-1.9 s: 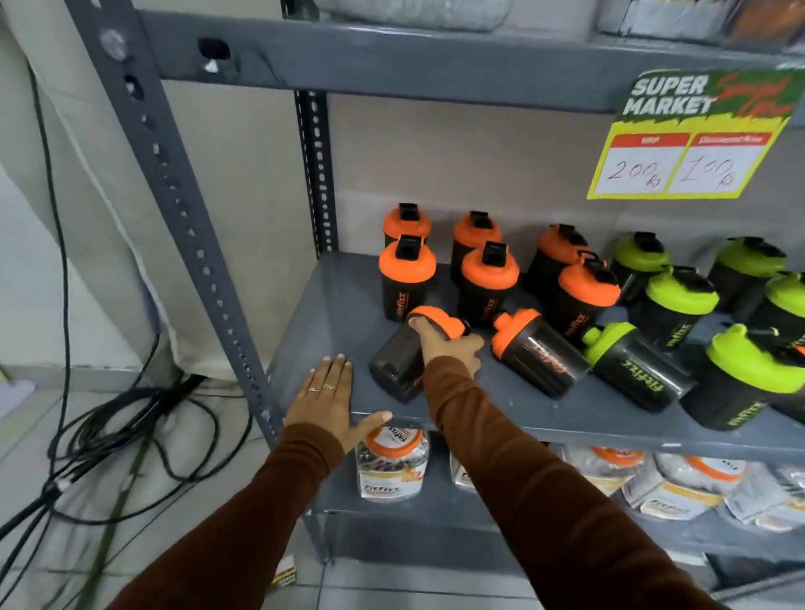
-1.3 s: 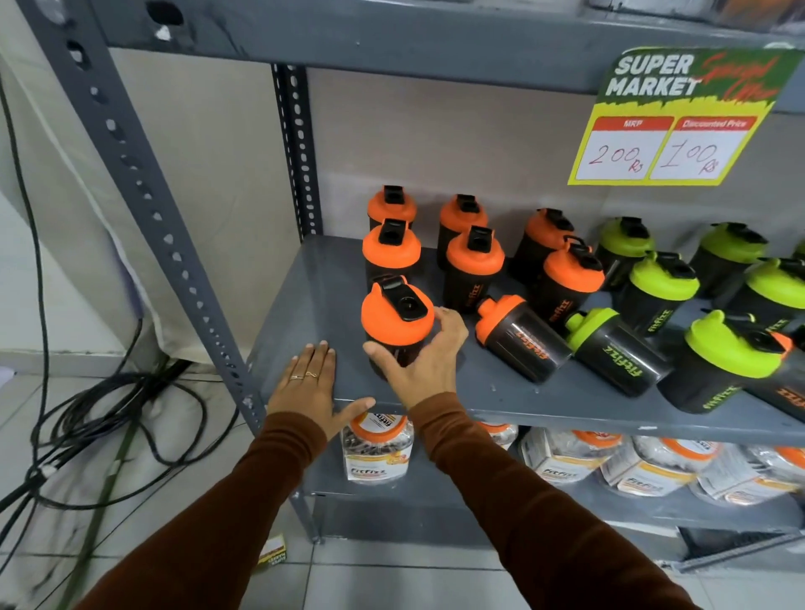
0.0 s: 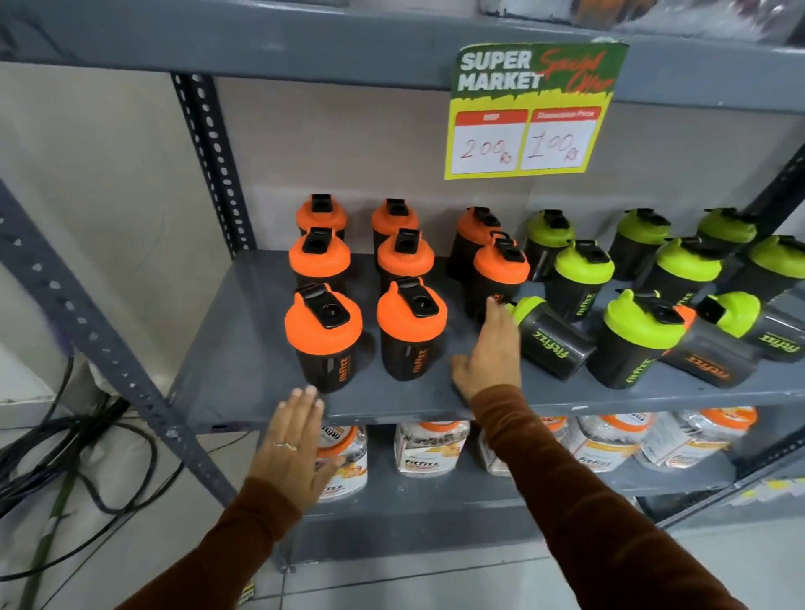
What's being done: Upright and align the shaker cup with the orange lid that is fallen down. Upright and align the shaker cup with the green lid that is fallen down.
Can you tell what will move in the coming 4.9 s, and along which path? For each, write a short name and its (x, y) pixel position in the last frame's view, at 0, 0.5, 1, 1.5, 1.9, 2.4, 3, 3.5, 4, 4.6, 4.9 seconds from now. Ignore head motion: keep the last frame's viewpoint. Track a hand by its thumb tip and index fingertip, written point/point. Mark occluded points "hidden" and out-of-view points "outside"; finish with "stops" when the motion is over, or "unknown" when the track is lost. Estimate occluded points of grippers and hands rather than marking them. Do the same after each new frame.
black shaker cup with green lid: (550, 337) (538, 310) (801, 275) (777, 283) (741, 305) (746, 312) (745, 322) stops
black shaker cup with orange lid: (707, 351) (707, 351) (707, 351) (707, 351) (707, 351) (707, 351) (672, 339) (718, 336) outside (538, 320) (528, 329)
left hand: (342, 436)/(315, 405) (530, 407)/(493, 402) (598, 398)/(533, 391) (632, 404)/(547, 359) (638, 405)/(551, 356) (594, 400)/(558, 356) (595, 401)/(556, 356) (592, 401)/(555, 357) (569, 403)/(537, 358) (522, 407)/(463, 362) (511, 404)/(466, 361)
right hand: (458, 362)/(490, 306) (517, 342)/(546, 270) (799, 254)/outside (746, 279)/outside (715, 310)/(773, 285) (722, 320)/(785, 299) (671, 369)/(670, 312) (694, 363)/(751, 301) (769, 345)/outside (518, 345)/(554, 296) (510, 353)/(543, 303)

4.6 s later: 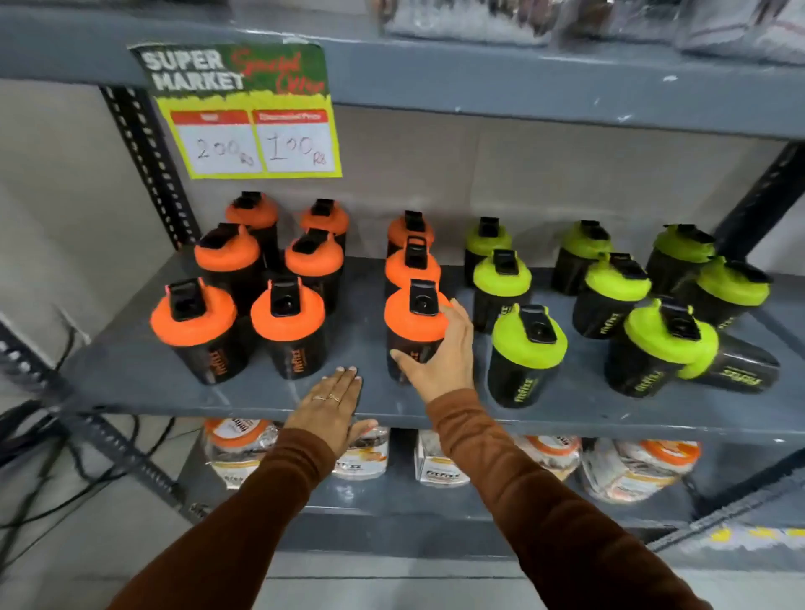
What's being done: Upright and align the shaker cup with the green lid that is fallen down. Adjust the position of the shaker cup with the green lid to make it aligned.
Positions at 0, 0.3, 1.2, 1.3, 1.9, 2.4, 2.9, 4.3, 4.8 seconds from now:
black shaker cup with green lid: (729, 361) (729, 361) (726, 353) (713, 352) (776, 348) (789, 355) (790, 363) (779, 370) (780, 370)
left hand: (381, 417)/(356, 366) (382, 412)/(357, 366) (666, 419)/(587, 384) (684, 430)/(597, 370) (685, 412)/(595, 361) (664, 388)/(615, 351) (678, 400)/(615, 356) (675, 418)/(620, 375) (673, 417)/(620, 373)
right hand: (395, 353)/(438, 305) (390, 361)/(430, 313) (690, 391)/(717, 325) (689, 390)/(712, 317) (739, 364)/(800, 331) (743, 383)/outside (751, 399)/outside (752, 424)/(787, 375) (753, 423)/(783, 376)

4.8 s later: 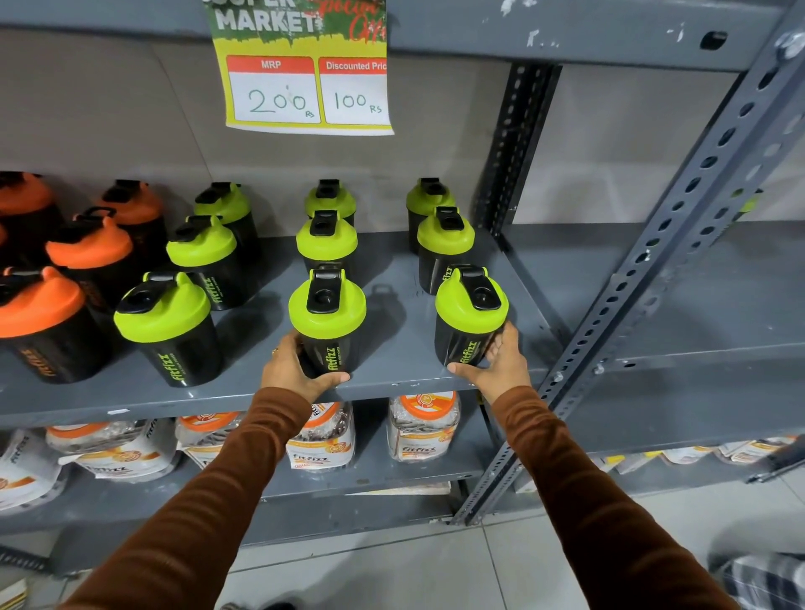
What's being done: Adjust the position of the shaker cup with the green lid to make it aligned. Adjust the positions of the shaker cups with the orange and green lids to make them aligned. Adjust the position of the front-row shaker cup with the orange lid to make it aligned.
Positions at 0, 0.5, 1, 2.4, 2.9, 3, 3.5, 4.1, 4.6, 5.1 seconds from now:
black shaker cup with orange lid: (47, 325) (47, 325) (47, 325) (35, 340) (36, 340) (36, 339) (39, 340) (28, 341) stops
left hand: (351, 375)/(311, 336) (349, 372)/(309, 334) (304, 377)/(278, 361) (61, 394)/(21, 346) (60, 401)/(25, 351) (60, 401)/(25, 351) (64, 401)/(29, 353) outside outside outside
right hand: (446, 370)/(484, 321) (445, 372)/(482, 322) (406, 365)/(451, 348) (138, 385)/(209, 338) (149, 395)/(205, 345) (150, 394)/(206, 345) (151, 391)/(210, 341) outside outside outside

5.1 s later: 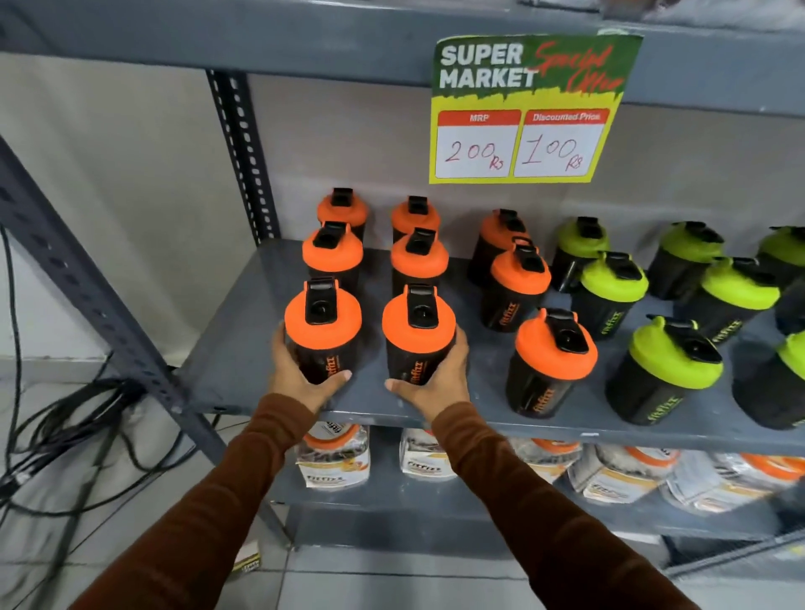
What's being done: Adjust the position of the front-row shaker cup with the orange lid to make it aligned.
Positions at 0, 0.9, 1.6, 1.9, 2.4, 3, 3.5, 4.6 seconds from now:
black shaker cup with orange lid: (323, 332) (318, 338) (317, 348) stops
black shaker cup with orange lid: (419, 333) (419, 342) (424, 354) stops
left hand: (348, 377)/(292, 324) (342, 388)/(293, 334) (340, 401)/(298, 348) (337, 409)/(301, 348) (336, 401)/(296, 350) (337, 407)/(297, 351) (333, 406)/(295, 354) (343, 414)/(294, 351)
right hand: (387, 385)/(449, 326) (401, 393)/(442, 341) (413, 409)/(440, 359) (406, 412)/(438, 360) (408, 405)/(434, 364) (409, 411)/(436, 365) (412, 411)/(436, 366) (417, 424)/(447, 365)

